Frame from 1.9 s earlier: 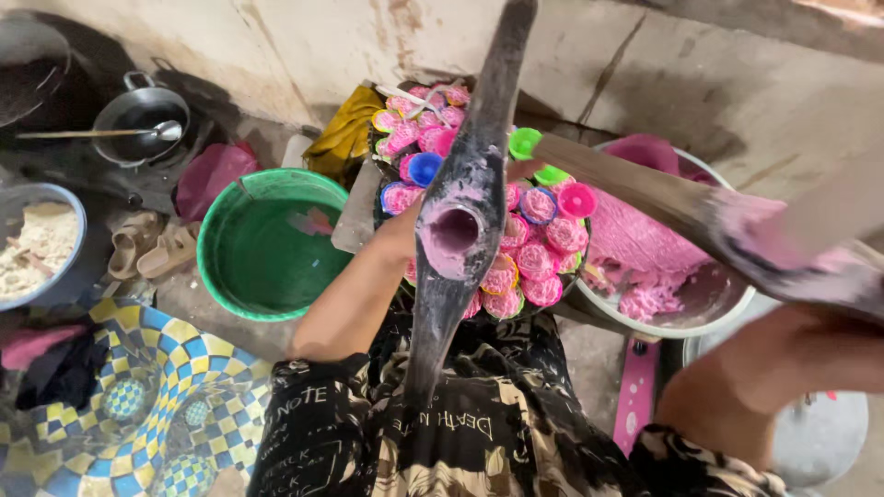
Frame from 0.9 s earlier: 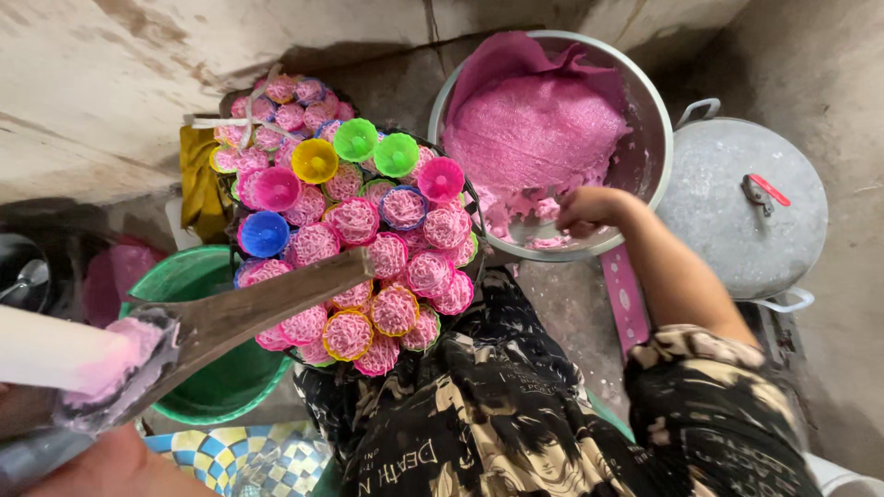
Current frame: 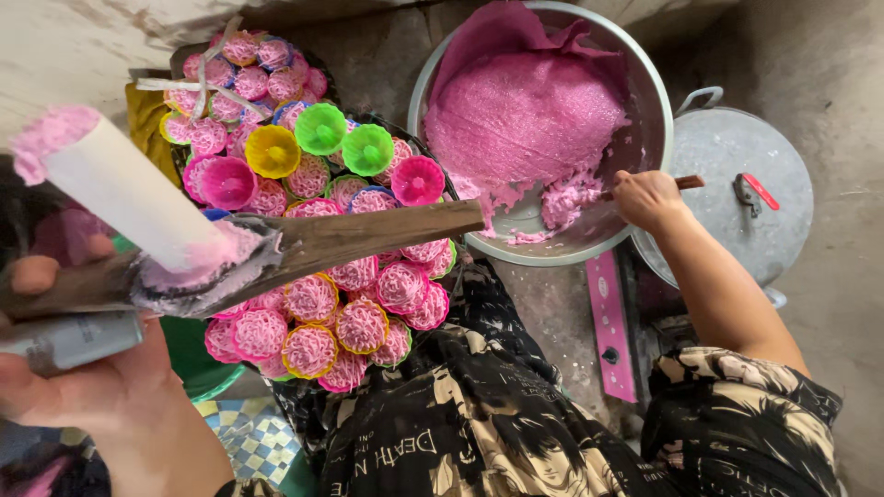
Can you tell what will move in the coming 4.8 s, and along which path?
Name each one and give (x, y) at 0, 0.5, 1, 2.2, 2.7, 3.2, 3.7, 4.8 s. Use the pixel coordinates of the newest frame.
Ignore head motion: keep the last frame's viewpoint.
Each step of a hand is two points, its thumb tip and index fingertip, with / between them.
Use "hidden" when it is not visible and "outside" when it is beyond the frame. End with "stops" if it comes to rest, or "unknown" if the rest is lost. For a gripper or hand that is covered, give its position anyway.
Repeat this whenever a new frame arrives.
dark wooden press handle with metal barrel: (62, 342) (57, 364) outside (576, 298) (538, 242) (556, 268) (533, 256) (508, 242)
wooden press handle with white plunger: (207, 262) (228, 287) (251, 308) (530, 338) (515, 302) (526, 320) (502, 306) (489, 302)
wooden-handled dough spatula: (642, 189) (641, 182) (644, 207) (808, 324) (821, 282) (725, 289) (800, 287) (722, 217)
left hand: (6, 350)/(19, 300) (15, 386)/(20, 331) (42, 405)/(45, 350) (563, 309)/(560, 277) (514, 249)/(512, 228) (546, 274)/(539, 253) (527, 271)/(516, 247) (490, 249)/(486, 228)
right hand: (625, 194)/(629, 199) (620, 187)/(626, 193) (619, 218)/(610, 213) (713, 397)/(715, 381) (811, 395)/(832, 357) (653, 382)/(642, 361) (718, 407)/(727, 402) (679, 351)/(700, 317)

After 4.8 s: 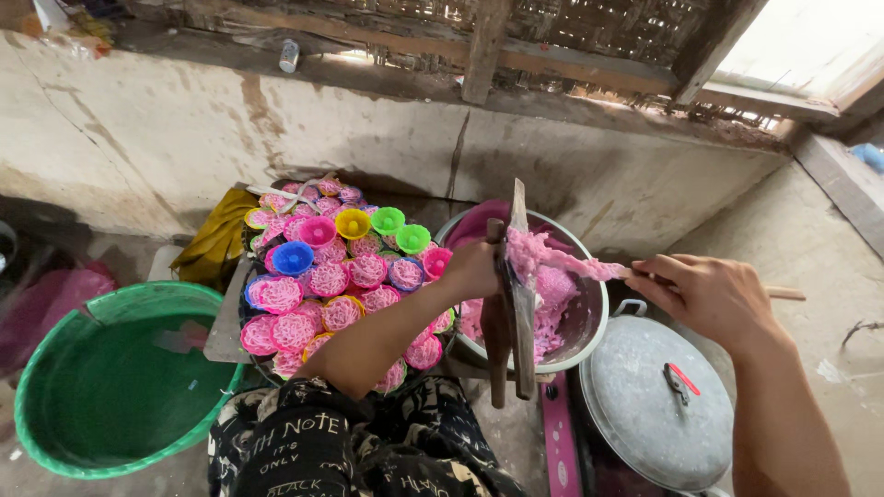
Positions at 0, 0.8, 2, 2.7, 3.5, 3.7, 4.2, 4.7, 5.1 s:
dark wooden press handle with metal barrel: (518, 269) (500, 250) (512, 259) (400, 213) (385, 231) (405, 222) (398, 170) (421, 234) (432, 199)
wooden press handle with white plunger: (496, 320) (498, 305) (497, 310) (479, 302) (445, 216) (437, 207) (443, 147) (480, 188) (468, 171)
wooden-handled dough spatula: (656, 279) (665, 273) (587, 308) (563, 363) stops
left hand: (505, 271)/(503, 260) (505, 263)/(505, 250) (504, 257)/(499, 245) (443, 254)/(454, 227) (368, 255)/(371, 247) (395, 246)/(393, 229) (391, 196)/(396, 173) (378, 152)/(404, 86) (371, 92)/(405, 87)
right hand: (632, 283)/(641, 270) (631, 276)/(639, 263) (558, 297)/(572, 289) (513, 308)/(488, 295) (426, 269)/(457, 181) (417, 264)/(440, 180) (436, 235)/(415, 225) (512, 237)/(451, 267) (513, 203)/(480, 240)

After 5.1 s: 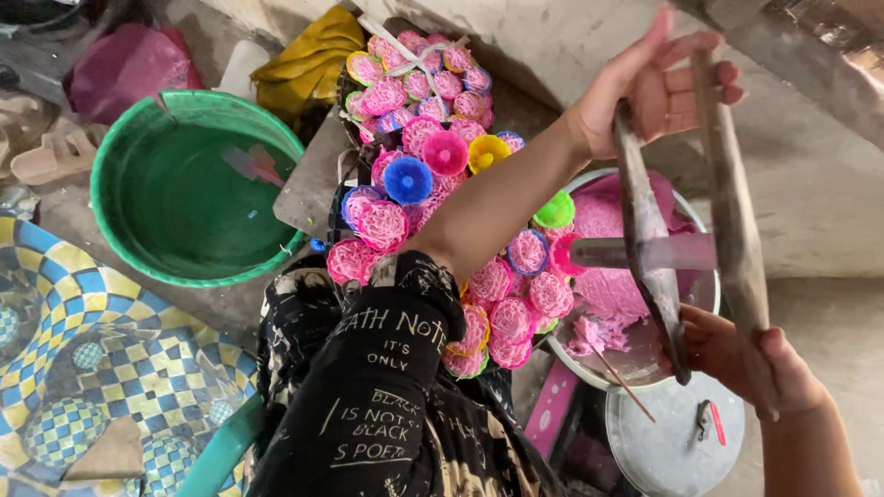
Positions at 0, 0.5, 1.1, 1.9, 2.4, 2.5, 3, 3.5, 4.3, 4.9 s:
dark wooden press handle with metal barrel: (646, 248) (624, 259) (624, 268) (667, 261) (715, 269) (719, 273) (708, 271) (629, 215) (579, 194) (577, 204)
wooden press handle with white plunger: (739, 248) (690, 258) (674, 264) (727, 262) (790, 283) (793, 293) (776, 283) (687, 217) (610, 187) (608, 196)
left hand: (658, 28)/(726, 42) (602, 53)/(641, 89) (599, 64)/(623, 107) (635, 51)/(703, 90) (567, 241)/(589, 205) (559, 243)/(579, 211) (561, 246)/(562, 217) outside outside/(573, 4) (503, 8)/(563, 33)
right hand: (781, 336)/(665, 312) (728, 337)/(658, 317) (703, 348)/(660, 348) (712, 375)/(674, 341) (764, 409)/(707, 344) (767, 413)/(706, 340) (761, 406)/(706, 341) (717, 297)/(660, 283) (657, 242)/(635, 272) (648, 259)/(638, 276)

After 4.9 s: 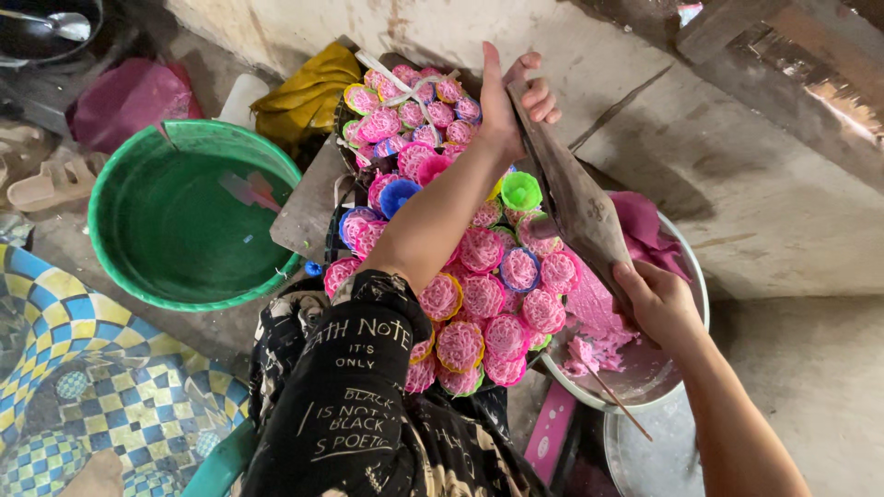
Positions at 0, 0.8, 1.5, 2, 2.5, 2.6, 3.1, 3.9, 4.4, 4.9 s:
dark wooden press handle with metal barrel: (555, 218) (640, 236) outside (140, 410) outside outside outside outside outside outside
wooden press handle with white plunger: (583, 210) (680, 232) outside (494, 363) (34, 331) (9, 339) (58, 337) (50, 345) (55, 351) (53, 357)
green plastic mold cup: (519, 191) (519, 191) (519, 191) (505, 192) (490, 194) (488, 194) (482, 211) (481, 230) stops
yellow plastic mold cup: (493, 188) (493, 188) (493, 188) (493, 188) (493, 188) (493, 188) (493, 188) (455, 186) (449, 201) (446, 218)
left hand: (482, 43)/(537, 65) (635, 258)/(655, 212) outside/(478, 495) (228, 406)/(196, 298) outside outside outside outside outside outside
right hand: (622, 269)/(615, 286) (676, 327)/(639, 318) outside (624, 418)/(663, 399) (465, 223)/(489, 171) (465, 227)/(488, 174) (453, 243)/(474, 184) (432, 222)/(441, 165) (429, 234)/(432, 166) (425, 204)/(436, 165)

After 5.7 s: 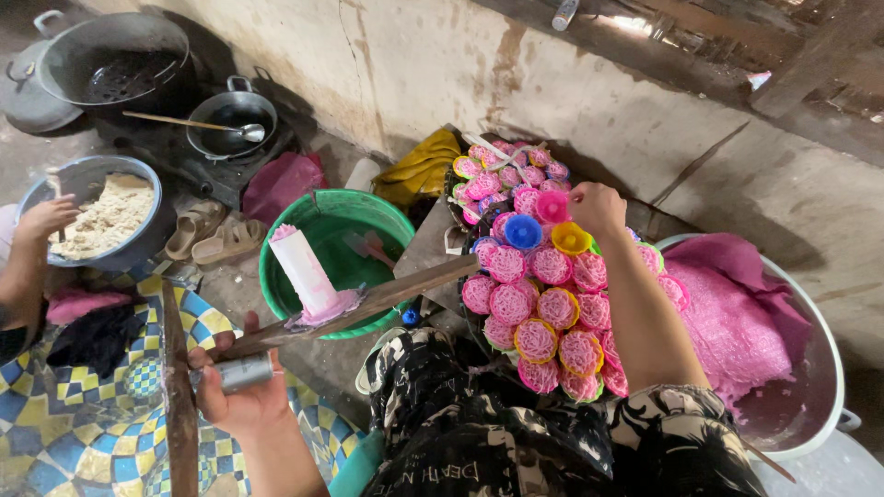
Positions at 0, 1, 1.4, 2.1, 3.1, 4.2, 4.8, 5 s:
dark wooden press handle with metal barrel: (180, 384) (186, 388) (197, 378) (273, 299) (575, 228) (684, 239) (758, 234) (757, 228)
wooden press handle with white plunger: (329, 312) (337, 317) (350, 311) (424, 238) (707, 262) (789, 302) (868, 301) (871, 299)
wooden-handled dough spatula: (767, 460) (767, 460) (767, 460) (767, 460) (744, 437) (830, 432) (834, 472) (828, 444)
left hand: (208, 373)/(201, 363) (215, 376)/(210, 364) (226, 367)/(216, 352) (312, 269)/(293, 254) (605, 226)/(600, 207) (710, 259)/(689, 233) (793, 256)/(763, 234) (793, 258)/(764, 235)
right hand: (573, 199)/(570, 195) (585, 226)/(586, 225) (576, 204)/(583, 198) (573, 201)/(575, 190) (744, 440)/(739, 439) (794, 414)/(797, 419) (788, 449)/(797, 453) (795, 436)/(802, 445)

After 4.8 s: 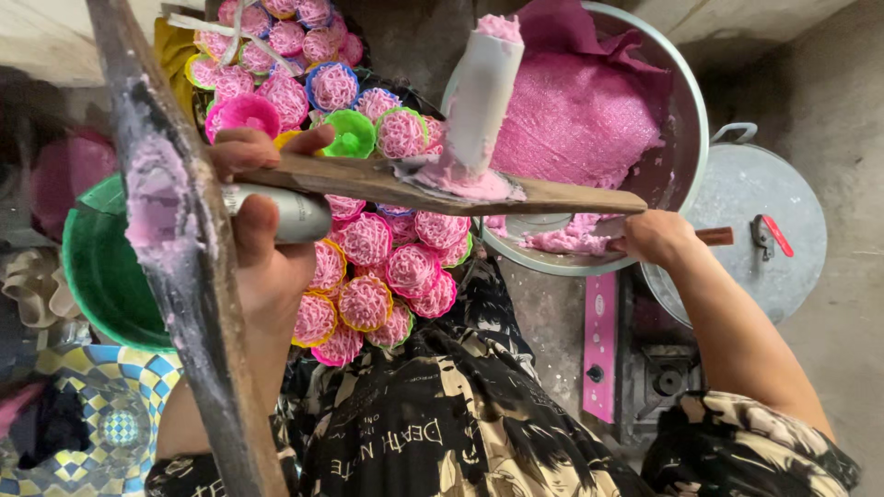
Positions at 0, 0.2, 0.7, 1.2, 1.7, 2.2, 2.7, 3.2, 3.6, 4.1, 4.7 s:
dark wooden press handle with metal barrel: (173, 214) (218, 169) (262, 147) (236, 197) (515, 116) (665, 175) (611, 129) (645, 159) (637, 128) (639, 148) (609, 115)
wooden press handle with white plunger: (459, 184) (485, 160) (509, 154) (501, 199) (572, 138) (581, 228) (564, 207) (570, 224) (566, 204) (563, 218) (563, 206)
wooden-handled dough spatula: (663, 239) (666, 203) (660, 219) (644, 235) (817, 221) outside outside outside outside outside outside
left hand: (260, 214)/(256, 161) (306, 187)/(299, 137) (349, 163)/(341, 115) (344, 203)/(327, 154) (519, 139)/(508, 94) (644, 190)/(648, 142) (615, 136)/(615, 93) (647, 172)/(641, 132) (632, 135)/(627, 106) (634, 157)/(627, 117) (615, 129)/(622, 89)
right hand: (623, 234)/(636, 230) (639, 207)/(648, 211) (626, 221)/(624, 221) (600, 227)/(607, 218) (821, 237)/(812, 215) (881, 230)/outside outside (708, 205)/(741, 197) outside (723, 209)/(727, 195) (811, 213)/(844, 189)

